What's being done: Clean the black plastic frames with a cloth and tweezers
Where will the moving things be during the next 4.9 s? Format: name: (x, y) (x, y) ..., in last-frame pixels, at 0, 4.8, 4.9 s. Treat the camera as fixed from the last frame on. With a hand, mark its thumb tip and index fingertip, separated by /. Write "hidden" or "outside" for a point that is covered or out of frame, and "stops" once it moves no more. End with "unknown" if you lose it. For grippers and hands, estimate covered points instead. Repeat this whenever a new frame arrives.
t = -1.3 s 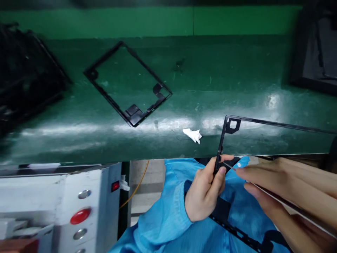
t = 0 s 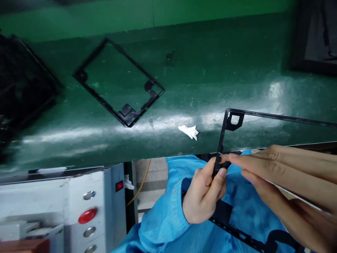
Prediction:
black rectangular plastic frame: (274, 176) (281, 199) (281, 199)
pink and dark metal tweezers: (282, 188) (300, 188) (300, 188)
left hand: (224, 170)/(233, 165) (229, 187)/(235, 151) (230, 187)/(235, 151)
right hand: (255, 186)/(232, 165) (250, 176)/(230, 165) (252, 176)/(231, 163)

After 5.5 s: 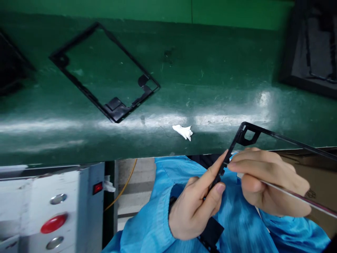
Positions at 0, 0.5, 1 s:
pink and dark metal tweezers: (293, 191) (301, 195) (300, 194)
left hand: (220, 186)/(226, 152) (221, 193)/(221, 161) (221, 193)/(219, 161)

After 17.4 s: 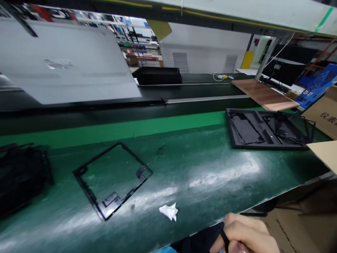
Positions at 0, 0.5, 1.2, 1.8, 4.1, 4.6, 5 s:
pink and dark metal tweezers: (244, 209) (229, 214) (219, 201) (216, 200) outside outside outside

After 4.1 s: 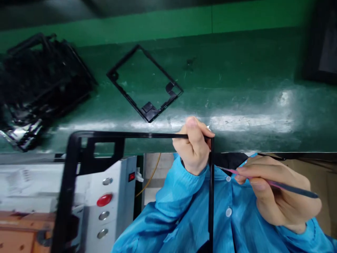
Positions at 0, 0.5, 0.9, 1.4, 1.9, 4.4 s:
black rectangular plastic frame: (137, 197) (145, 194) (147, 189) (146, 185) (142, 186) hidden
pink and dark metal tweezers: (269, 182) (257, 176) (254, 175) (246, 178) (243, 184) hidden
left hand: (187, 118)/(210, 138) (197, 120)/(215, 140) (198, 117)/(215, 137) (200, 112)/(216, 134) (198, 109)/(214, 133) (232, 164)/(229, 179)
right hand: (245, 179)/(238, 171) (239, 171)/(228, 167) (238, 171)/(228, 168) (233, 174)/(222, 175) (231, 183)/(220, 183) unknown

